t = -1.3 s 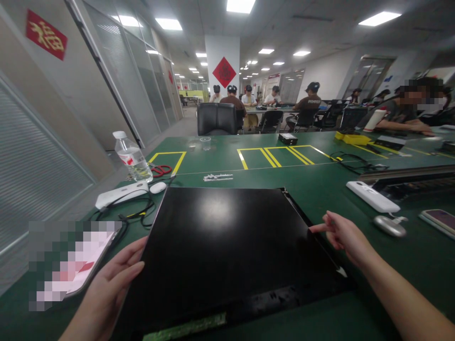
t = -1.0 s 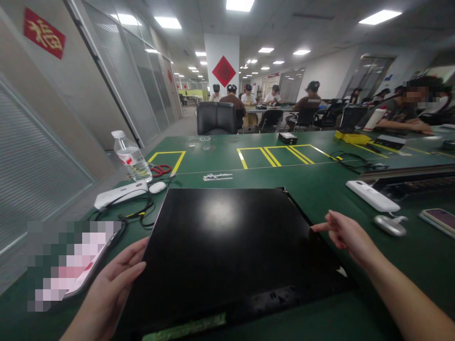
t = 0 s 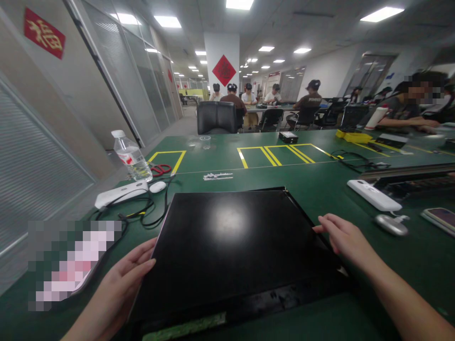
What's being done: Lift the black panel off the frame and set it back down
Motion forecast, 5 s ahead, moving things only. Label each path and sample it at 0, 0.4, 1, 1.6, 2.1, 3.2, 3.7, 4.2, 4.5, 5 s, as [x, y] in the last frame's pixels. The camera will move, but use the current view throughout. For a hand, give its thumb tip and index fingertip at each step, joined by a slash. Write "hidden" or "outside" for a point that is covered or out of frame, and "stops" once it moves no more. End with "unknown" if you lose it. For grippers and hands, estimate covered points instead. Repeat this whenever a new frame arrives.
flat black display panel: [232, 244] [233, 244] [235, 244] [234, 245] [235, 245] [241, 246] stops
left hand: [160, 255]/[163, 236] [165, 257]/[165, 236] [164, 262]/[165, 240] [165, 261]/[163, 234] [156, 260]/[162, 238] [165, 266]/[169, 249] [156, 313]/[182, 277] [146, 318]/[182, 299] stops

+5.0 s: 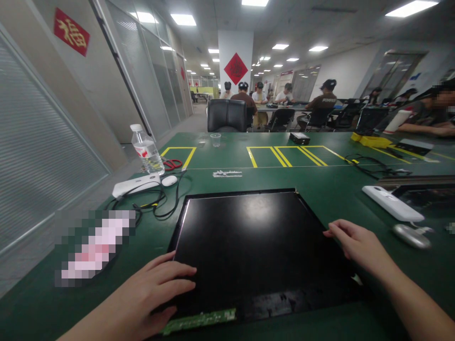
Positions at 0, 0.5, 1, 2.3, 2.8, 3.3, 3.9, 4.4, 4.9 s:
flat black display panel: [252, 243] [252, 243] [252, 243] [252, 243] [245, 241] [244, 239] [243, 237] stops
left hand: [164, 301]/[198, 290] [164, 301]/[199, 291] [165, 298]/[200, 293] [172, 257]/[168, 263] [171, 244]/[155, 254] [171, 242]/[157, 247] [177, 244]/[175, 229] [173, 242]/[179, 232] [166, 240]/[178, 228]
right hand: [328, 224]/[327, 234] [327, 224]/[326, 233] [327, 225]/[326, 234] [326, 233]/[327, 234] stops

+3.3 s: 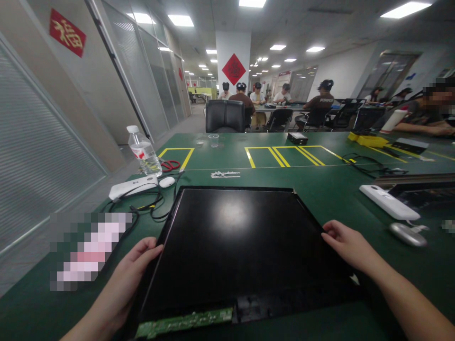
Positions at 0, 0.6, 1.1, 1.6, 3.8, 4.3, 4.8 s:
flat black display panel: [241, 241] [240, 238] [242, 239] [240, 237] hidden [371, 200] [365, 199]
left hand: [167, 244]/[153, 250] [173, 247]/[171, 232] [169, 245]/[175, 235] [161, 243]/[174, 231] [185, 301]/[201, 259] [189, 301]/[202, 264] [189, 299]/[202, 264]

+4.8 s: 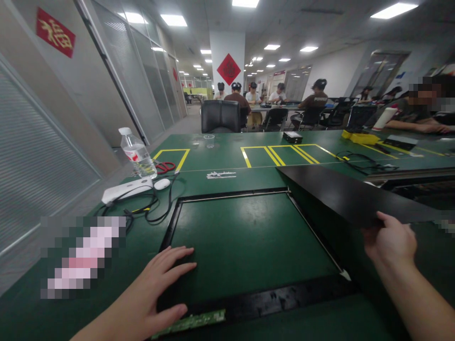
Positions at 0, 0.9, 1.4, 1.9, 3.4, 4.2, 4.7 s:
flat black display panel: [355, 195] [347, 193] [321, 196] [261, 228] [216, 239] [230, 240] [234, 241]
left hand: [183, 302]/[196, 266] [183, 302]/[196, 267] [173, 277]/[182, 245] [131, 250]/[160, 232] unknown

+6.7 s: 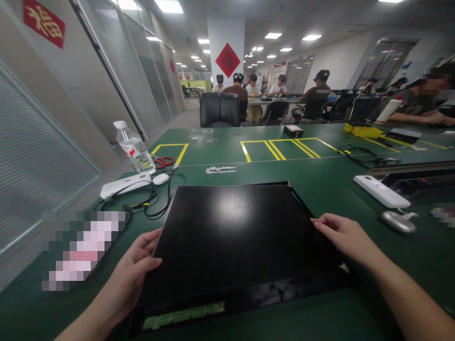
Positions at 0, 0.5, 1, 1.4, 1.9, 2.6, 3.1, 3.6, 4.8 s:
left hand: [168, 254]/[165, 229] [167, 243]/[169, 222] [168, 247]/[169, 234] [171, 250]/[171, 237] [171, 249]/[173, 236] [168, 251]/[171, 236] [167, 275]/[177, 245] [159, 299]/[182, 271] [164, 252]/[159, 243]

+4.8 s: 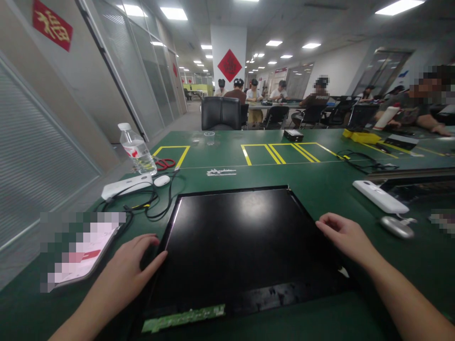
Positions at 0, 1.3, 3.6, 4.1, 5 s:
flat black display panel: [240, 241] [236, 243] [228, 243] [227, 236] [233, 230]
left hand: [166, 254]/[160, 245] [164, 245]/[148, 263] unknown
right hand: [316, 223]/[320, 230] [312, 220]/[318, 228] [316, 220]/[319, 227] [316, 218]/[316, 222] [315, 211]/[310, 211]

